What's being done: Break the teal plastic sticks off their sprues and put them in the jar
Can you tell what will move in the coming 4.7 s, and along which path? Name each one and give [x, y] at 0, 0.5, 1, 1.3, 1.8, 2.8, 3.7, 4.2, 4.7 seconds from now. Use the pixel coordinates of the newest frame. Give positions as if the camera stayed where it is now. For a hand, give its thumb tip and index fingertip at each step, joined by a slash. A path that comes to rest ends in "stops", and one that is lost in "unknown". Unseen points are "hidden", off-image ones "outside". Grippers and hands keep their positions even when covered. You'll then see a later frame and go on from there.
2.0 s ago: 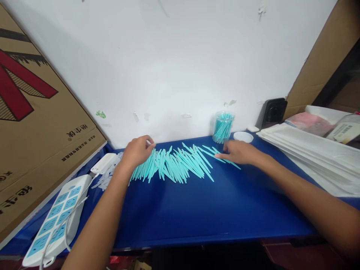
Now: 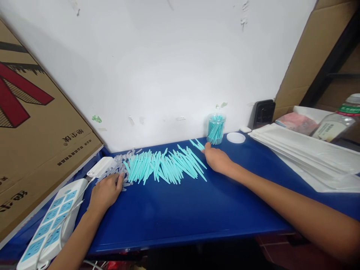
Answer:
bunch of teal plastic sticks: [200, 146] [189, 157] [207, 149] [205, 148] [203, 146] [203, 144] [201, 148] [202, 153] [202, 156]
handful of clear plastic caps: [119, 178] [121, 175] [174, 149] [170, 152] [162, 153] [159, 152] [162, 153] [158, 154] [162, 154]
clear plastic cap: hidden hidden [182, 185] [206, 197] stops
left hand: [124, 176]/[121, 183] [125, 167]/[120, 174] [177, 146]/[169, 156] [175, 146]/[167, 157] [165, 144]/[161, 156] [163, 144]/[160, 156] [166, 144]/[162, 157] [161, 145]/[159, 157] [167, 151]/[164, 161]
right hand: [205, 153]/[206, 153] [185, 165]/[194, 163] [203, 152]/[212, 158] [205, 155]/[214, 157] [201, 153]/[208, 157] [200, 150]/[207, 155] [197, 153]/[204, 157] [199, 155]/[208, 162] [200, 160]/[210, 165]

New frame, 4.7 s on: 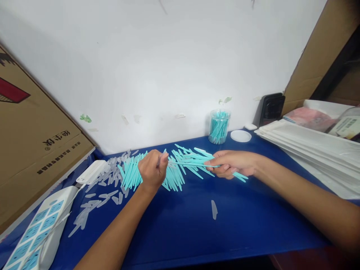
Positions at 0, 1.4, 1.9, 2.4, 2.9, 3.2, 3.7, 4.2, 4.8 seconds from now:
bunch of teal plastic sticks: [207, 159] [203, 158] [202, 168] stops
handful of clear plastic caps: [160, 159] [150, 151] [156, 154] [158, 154] [156, 153] [158, 154] [155, 152] [164, 155] [159, 153]
left hand: [166, 155]/[162, 166] [153, 141]/[151, 159] [161, 145]/[156, 163] [163, 147]/[158, 164] [160, 145]/[157, 162] [163, 146]/[158, 162] [159, 144]/[155, 162] [170, 148]/[162, 164] [166, 145]/[162, 161]
right hand: [204, 165]/[216, 170] [204, 164]/[213, 172] [200, 175]/[211, 183] [199, 173]/[208, 182] [199, 174]/[210, 183] [200, 173]/[209, 183] [200, 172]/[210, 181] [199, 176]/[212, 185] [199, 176]/[215, 182]

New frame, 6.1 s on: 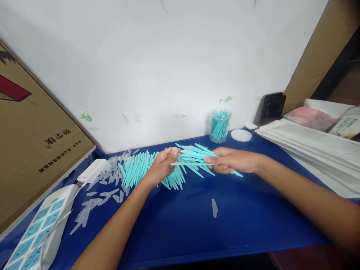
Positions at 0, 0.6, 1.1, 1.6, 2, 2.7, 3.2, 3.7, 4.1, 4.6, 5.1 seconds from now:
bunch of teal plastic sticks: [206, 155] [206, 160] [206, 160] [206, 160] [206, 160] [206, 160] [205, 162] [203, 167] [204, 162] [197, 159] [196, 161]
handful of clear plastic caps: [173, 154] [169, 147] [169, 149] [172, 153] [171, 149] [167, 148] [171, 150] [174, 152] [167, 150] stops
teal stick with clear cap: [190, 164] [192, 170] [192, 172] [192, 174] [193, 172] [191, 171] [190, 173] [186, 177] [190, 178] [192, 163] [192, 167]
left hand: [179, 149]/[183, 155] [175, 146]/[179, 148] [178, 146]/[180, 151] [180, 149]/[181, 155] [179, 146]/[181, 151] [175, 146]/[178, 148] [179, 148]/[182, 151] [184, 150]/[185, 154] [176, 145]/[178, 151] stops
right hand: [206, 160]/[218, 168] [207, 165]/[219, 173] [207, 167]/[219, 173] [209, 167]/[219, 173] [209, 167]/[220, 174] [209, 167]/[220, 175] [206, 169]/[218, 176] [205, 173]/[216, 180] [206, 170]/[216, 177] [214, 159]/[212, 162] [212, 156]/[209, 161]

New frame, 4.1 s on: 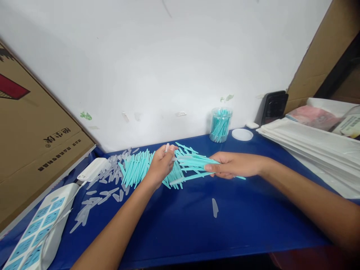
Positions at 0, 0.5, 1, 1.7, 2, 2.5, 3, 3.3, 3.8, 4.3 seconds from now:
bunch of teal plastic sticks: [205, 162] [197, 158] [196, 160] [196, 163] [195, 163] [196, 161] [196, 161] [199, 157] [197, 158] [196, 160]
teal stick with clear cap: [190, 178] [192, 162] [192, 166] [194, 175] [194, 175] [194, 173] [194, 174] [196, 168] [196, 170] [195, 172]
left hand: [176, 144]/[178, 150] [175, 143]/[177, 148] [174, 143]/[176, 148] [176, 146]/[176, 151] [173, 143]/[176, 151] [172, 143]/[174, 151] [171, 142]/[175, 150] [170, 140]/[177, 149] [173, 144]/[182, 146] [175, 146]/[182, 147]
right hand: [207, 169]/[216, 176] [214, 158]/[213, 161] [213, 155]/[209, 161] [211, 155]/[207, 162] [210, 157]/[207, 163] [211, 154]/[207, 161] [211, 156]/[207, 162] [216, 150]/[210, 156] [214, 151]/[208, 157] [210, 153]/[204, 156]

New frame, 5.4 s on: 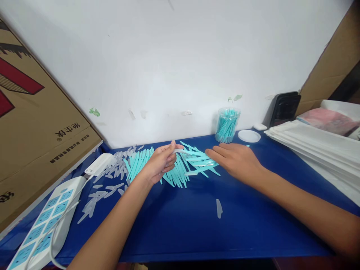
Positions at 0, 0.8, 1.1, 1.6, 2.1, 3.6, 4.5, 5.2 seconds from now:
bunch of teal plastic sticks: [202, 158] [202, 160] [203, 157] [204, 158] [204, 158] [215, 145] [217, 142] [218, 142]
handful of clear plastic caps: [175, 150] [178, 150] [176, 148] [173, 152] [174, 153] [171, 148] [181, 155] [180, 152]
left hand: [177, 140]/[183, 148] [182, 143]/[183, 151] [183, 143]/[181, 150] [184, 147]/[179, 154] [187, 150]/[183, 156] [178, 140]/[179, 147] [191, 153]/[186, 160] [185, 151]/[189, 160]
right hand: [219, 151]/[213, 157] [218, 153]/[211, 157] [220, 150]/[213, 154] [220, 150]/[213, 155] [217, 151]/[212, 155] [208, 149]/[209, 160] [210, 146]/[210, 157] [212, 146]/[212, 157]

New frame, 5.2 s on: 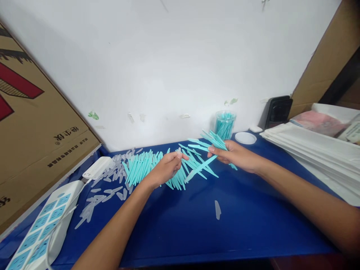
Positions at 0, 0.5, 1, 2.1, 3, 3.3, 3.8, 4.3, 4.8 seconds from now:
bunch of teal plastic sticks: [215, 144] [215, 148] [213, 150] [219, 139] [239, 112] [245, 104] [241, 104] [242, 103] [244, 102]
teal stick with clear cap: [201, 168] [207, 176] [205, 180] [199, 160] [249, 159] stops
left hand: [184, 153]/[188, 162] [185, 158]/[180, 166] [179, 157]/[181, 153] [181, 152]/[180, 155] [183, 156]/[183, 164] [183, 156]/[182, 165] [182, 156]/[179, 167] stops
right hand: [210, 148]/[210, 158] [211, 154]/[214, 163] [208, 155]/[212, 166] [211, 143]/[212, 154] unknown

